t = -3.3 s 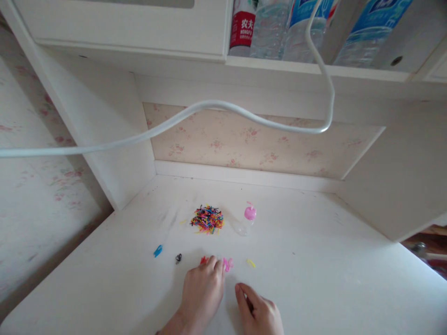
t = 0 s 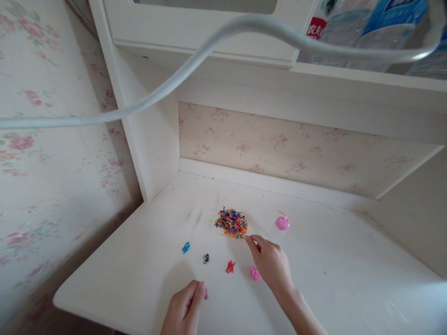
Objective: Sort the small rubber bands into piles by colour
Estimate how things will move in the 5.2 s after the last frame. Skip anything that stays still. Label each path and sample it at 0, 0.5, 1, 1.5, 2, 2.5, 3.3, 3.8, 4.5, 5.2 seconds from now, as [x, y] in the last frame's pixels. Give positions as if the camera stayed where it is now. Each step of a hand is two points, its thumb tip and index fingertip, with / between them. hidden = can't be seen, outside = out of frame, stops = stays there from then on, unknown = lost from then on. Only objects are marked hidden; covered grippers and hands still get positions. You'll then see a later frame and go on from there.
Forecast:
pink rubber band: [244, 237] [255, 271] hidden hidden hidden hidden hidden hidden hidden hidden
pink rubber band: hidden hidden hidden hidden [229, 215] [250, 250] [258, 271] hidden hidden hidden
left hand: [204, 283]/[204, 306] [211, 283]/[209, 302] [228, 229]/[229, 229] [231, 221]/[231, 221] [230, 216]/[230, 217] [248, 247]/[249, 250] [256, 267]/[256, 274] [245, 276]/[248, 280] [240, 281]/[248, 280] [235, 290]/[242, 288]
right hand: [249, 238]/[248, 242] [259, 272]/[256, 274] [263, 284]/[257, 283] [266, 284]/[258, 287] [266, 284]/[258, 288] [271, 285]/[262, 287] [267, 286]/[258, 276] [267, 285]/[258, 277] [268, 286]/[261, 281] [268, 275]/[262, 264]

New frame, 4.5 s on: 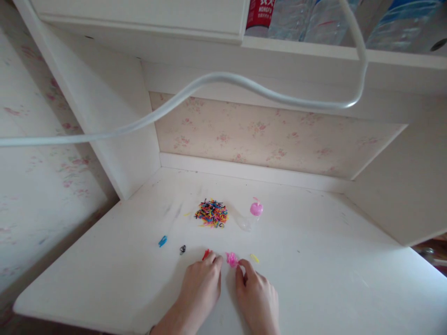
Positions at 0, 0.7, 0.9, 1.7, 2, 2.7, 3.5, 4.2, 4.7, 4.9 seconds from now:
left hand: [214, 268]/[223, 266] [207, 276]/[216, 274] [193, 286]/[203, 280] [202, 234]/[203, 236] [205, 223]/[204, 227] [206, 222]/[205, 225] [210, 231]/[211, 233] [216, 265]/[215, 277] [201, 277]/[196, 298] [201, 278]/[196, 299]
right hand: [242, 269]/[237, 266] [242, 260]/[238, 250] [245, 261]/[234, 248] [246, 269]/[238, 261] [244, 269]/[236, 264] [243, 270]/[236, 265] [243, 268]/[238, 266] [246, 265]/[240, 268] [219, 237]/[218, 232] [218, 233]/[218, 237]

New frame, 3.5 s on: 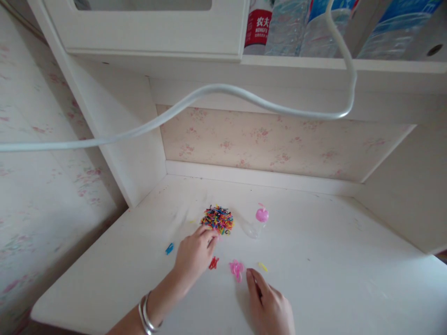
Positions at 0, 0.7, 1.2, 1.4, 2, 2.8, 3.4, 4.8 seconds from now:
pink rubber band: hidden hidden hidden [221, 237] [238, 267] hidden hidden hidden
pink rubber band: hidden hidden hidden hidden hidden hidden [213, 223] [236, 266]
left hand: [216, 238]/[217, 240] [222, 273]/[221, 286] [208, 286]/[204, 308] [208, 287]/[204, 309] [204, 287]/[200, 308] [212, 234]/[212, 235] [213, 223]/[212, 224] [231, 269]/[234, 273]
right hand: [251, 277]/[245, 275] [253, 274]/[247, 277] [225, 244]/[224, 239] [224, 240]/[224, 245] [244, 264]/[241, 273] [255, 284]/[249, 291] [254, 286]/[248, 292] [255, 285]/[251, 289]

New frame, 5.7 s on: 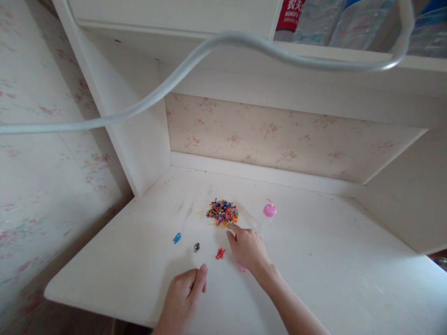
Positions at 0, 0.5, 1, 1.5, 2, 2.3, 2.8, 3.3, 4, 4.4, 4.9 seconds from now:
pink rubber band: hidden hidden [229, 217] [244, 256] hidden hidden hidden hidden hidden hidden hidden
pink rubber band: hidden hidden hidden hidden hidden hidden [223, 214] [245, 255] hidden hidden hidden
left hand: [205, 267]/[201, 295] [206, 268]/[204, 293] [206, 269]/[204, 294] [222, 246]/[220, 256] [226, 230]/[223, 232] [226, 224]/[222, 225] [222, 215]/[219, 219] [243, 252]/[241, 258] [201, 262]/[199, 267] [185, 271]/[184, 275] [185, 274]/[185, 278]
right hand: [231, 232]/[229, 230] [223, 219]/[222, 221] [233, 220]/[233, 224] [249, 259]/[244, 261] [257, 274]/[250, 278] [257, 274]/[249, 279] [259, 275]/[250, 280] [262, 270]/[256, 275] [270, 263]/[266, 258] [271, 263]/[267, 266] [253, 246]/[250, 250]

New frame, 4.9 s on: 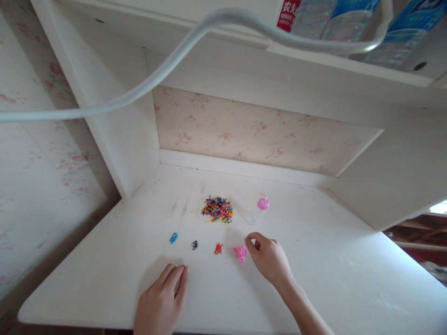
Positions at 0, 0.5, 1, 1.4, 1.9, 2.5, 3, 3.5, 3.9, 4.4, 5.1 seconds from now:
yellow rubber band: hidden [225, 220] [249, 231] [262, 249] hidden hidden hidden hidden hidden hidden hidden
yellow rubber band: hidden hidden hidden hidden hidden hidden [206, 214] [266, 251] hidden hidden hidden
yellow rubber band: hidden hidden hidden hidden hidden hidden hidden hidden [196, 211] [196, 211] [189, 225]
left hand: [186, 273]/[185, 277] [185, 273]/[185, 277] [186, 273]/[185, 277] [187, 272]/[186, 272] [190, 266]/[189, 265] [204, 228]/[204, 227] [207, 218]/[206, 219] [265, 250]/[264, 256] [236, 233]/[236, 235] [180, 257]/[175, 264] [177, 253]/[174, 258]
right hand: [250, 239]/[246, 242] [228, 221]/[228, 225] [253, 233]/[250, 234] [269, 251]/[263, 254] [271, 255]/[264, 249] [274, 262]/[264, 255] [278, 260]/[268, 253] [284, 260]/[272, 254] [285, 260]/[274, 254] [225, 236]/[219, 233] [196, 234]/[192, 235]

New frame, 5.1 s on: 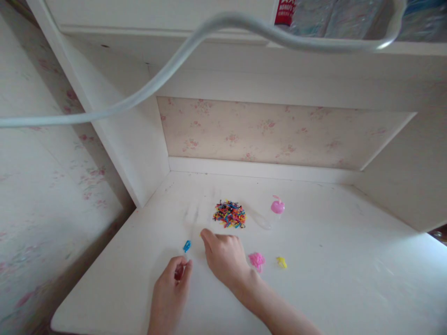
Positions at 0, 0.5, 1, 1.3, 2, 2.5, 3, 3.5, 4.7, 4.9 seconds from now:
yellow rubber band: hidden hidden hidden [219, 216] [284, 254] hidden hidden hidden hidden hidden
left hand: [191, 262]/[189, 267] [217, 249]/[218, 252] [224, 223]/[223, 227] [219, 222]/[220, 224] [282, 249]/[284, 256] [224, 269]/[224, 269] [223, 269]/[225, 275] [221, 269]/[224, 276] [244, 233]/[243, 238] [248, 231]/[247, 235]
right hand: [209, 242]/[205, 243] [300, 273]/[291, 262] [311, 269]/[303, 266] [319, 268]/[308, 266] [320, 270]/[309, 267] [288, 257]/[282, 258] [234, 229]/[233, 230] [235, 226]/[234, 228] [304, 261]/[295, 261] [311, 267]/[299, 266]

